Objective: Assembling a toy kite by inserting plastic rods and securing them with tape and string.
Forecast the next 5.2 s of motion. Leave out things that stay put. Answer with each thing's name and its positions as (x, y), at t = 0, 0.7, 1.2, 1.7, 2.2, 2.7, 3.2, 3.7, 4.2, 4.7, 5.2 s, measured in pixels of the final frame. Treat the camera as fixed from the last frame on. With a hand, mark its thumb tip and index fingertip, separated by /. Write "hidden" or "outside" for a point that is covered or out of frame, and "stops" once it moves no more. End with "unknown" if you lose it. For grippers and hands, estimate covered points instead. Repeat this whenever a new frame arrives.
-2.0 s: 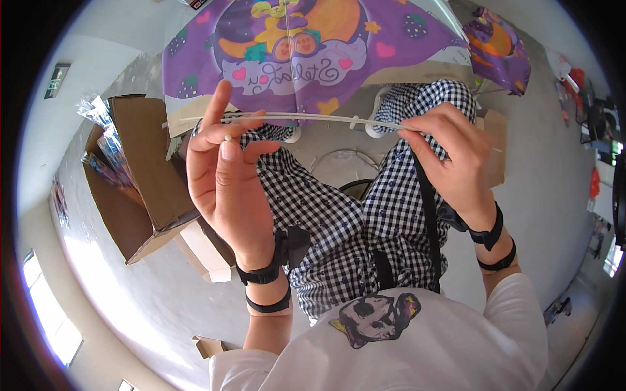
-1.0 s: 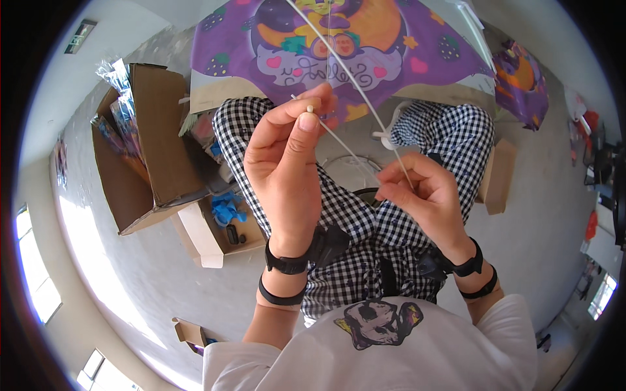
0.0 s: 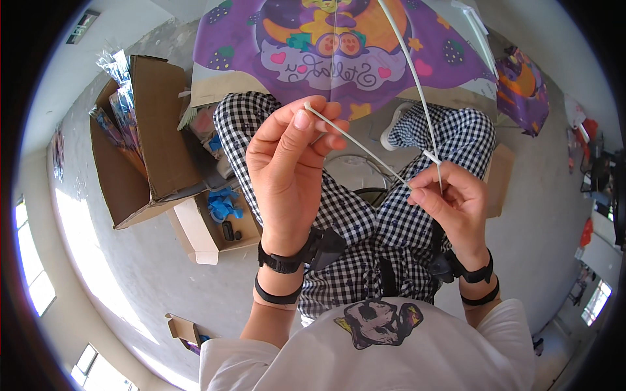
white plastic rod with connector: (419, 86) (341, 85) (321, 105) (362, 18) (425, 13) (420, 19) (430, 27) (438, 33) (440, 34) (446, 33) (436, 32)
thin white plastic rod: (364, 150) (380, 148) (378, 146) outside (365, 41) (364, 62) stops
small white rod connector: (307, 105) (320, 116) (336, 120) (320, 7) (348, 37) hidden hidden hidden hidden hidden hidden
left hand: (291, 118)/(312, 98) (315, 125)/(314, 110) (327, 129)/(331, 121) (314, 11)/(321, 13) (345, 29)/(339, 35) (423, 20)/(418, 23) (397, 4)/(389, 6) (394, 12)/outside (397, 10)/outside unknown
right hand: (414, 192)/(413, 186) (431, 184)/(432, 176) (422, 173)/(420, 164) (403, 52)/(413, 40) (438, 26)/(436, 26) (437, 31)/(433, 26) (440, 34)/(440, 29) (452, 40)/(452, 39) (455, 45)/(452, 41) (443, 31)/(448, 28) (420, 17)/(427, 15)

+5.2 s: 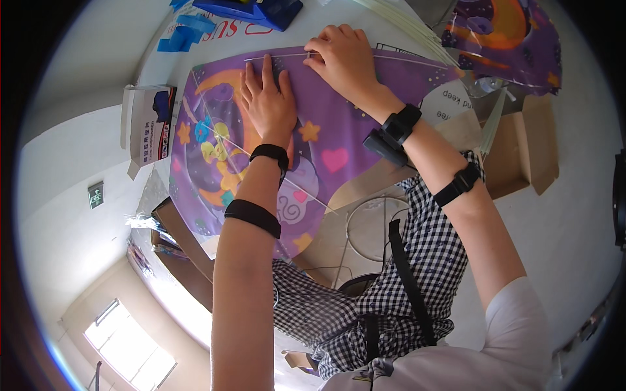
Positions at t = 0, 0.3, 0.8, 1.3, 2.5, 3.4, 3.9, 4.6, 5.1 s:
white plastic rod with connector: (342, 54) (344, 54) (346, 55) (345, 55) (345, 54) (346, 55) (345, 56) (340, 58) (336, 65)
right hand: (308, 60)/(311, 49) (313, 58)/(316, 53) (330, 58)/(335, 54) (330, 58)/(335, 55) (331, 56)/(333, 53) (331, 56)/(333, 53) (331, 56)/(333, 53) (325, 59)/(328, 51) (318, 60)/(322, 55)

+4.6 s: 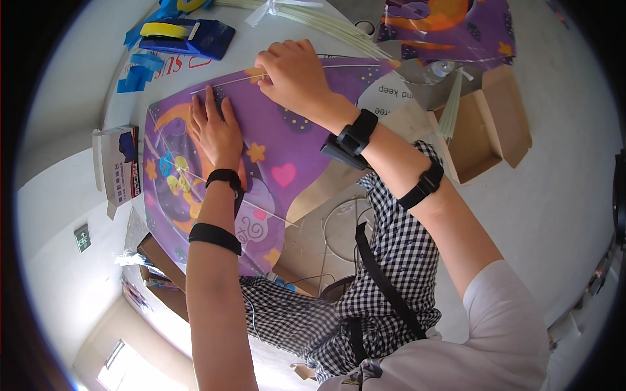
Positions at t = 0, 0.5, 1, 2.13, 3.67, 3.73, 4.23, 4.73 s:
purple cartoon kite sail: (230, 161) (227, 164) hidden (227, 168) (226, 173) stops
right hand: (263, 78)/(264, 69) (255, 80)/(258, 75) (261, 85)/(263, 81) (268, 85)/(267, 83) (274, 83)/(270, 80) (273, 82)/(270, 80) (280, 73)/(269, 65) (279, 71)/(269, 64)

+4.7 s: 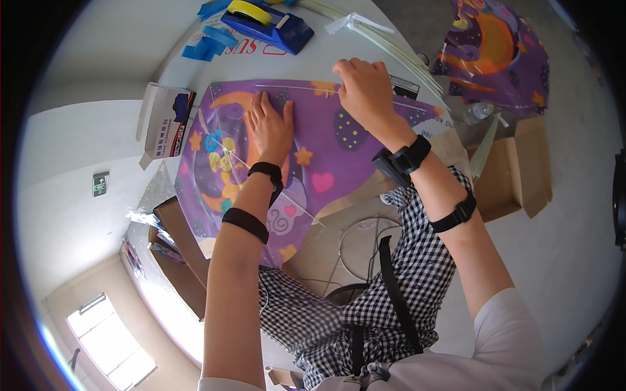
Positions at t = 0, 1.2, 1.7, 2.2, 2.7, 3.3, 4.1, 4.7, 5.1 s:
strip of clear tape: hidden hidden (300, 6) (299, 6) (317, 20) (331, 32) (371, 74) (389, 97) (387, 98)
left hand: (289, 103)/(263, 93) (350, 225)/(348, 209) (326, 235)/(329, 222) (328, 247)/(333, 236) (352, 252)/(355, 228) (286, 38)/(316, 35) (273, 39)/(306, 35) (273, 32)/(294, 34) (299, 19)/(301, 24)
right hand: (346, 81)/(339, 72) (293, 3)/outside (294, 4)/(301, 7) outside (353, 29)/(354, 35) (348, 41)/(351, 50) (426, 115)/(423, 124) (461, 164)/(459, 167) (459, 168)/(455, 171)

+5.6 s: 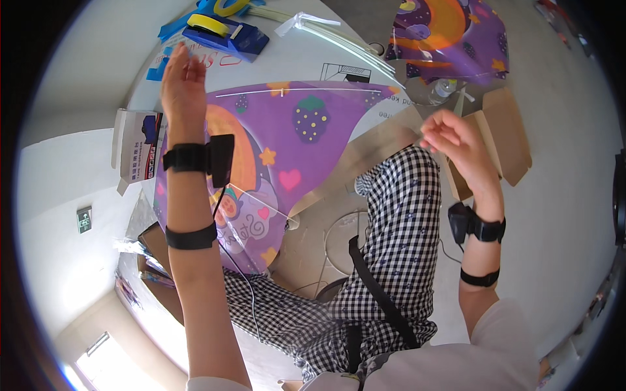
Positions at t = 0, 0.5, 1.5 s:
strip of clear tape: (308, 85) (277, 94) (285, 89)
left hand: (181, 54)/(182, 47) (176, 109)/(177, 101) (187, 95)/(189, 89)
right hand: (428, 133)/(426, 131) (380, 96)/(379, 92) (399, 81)/(401, 80)

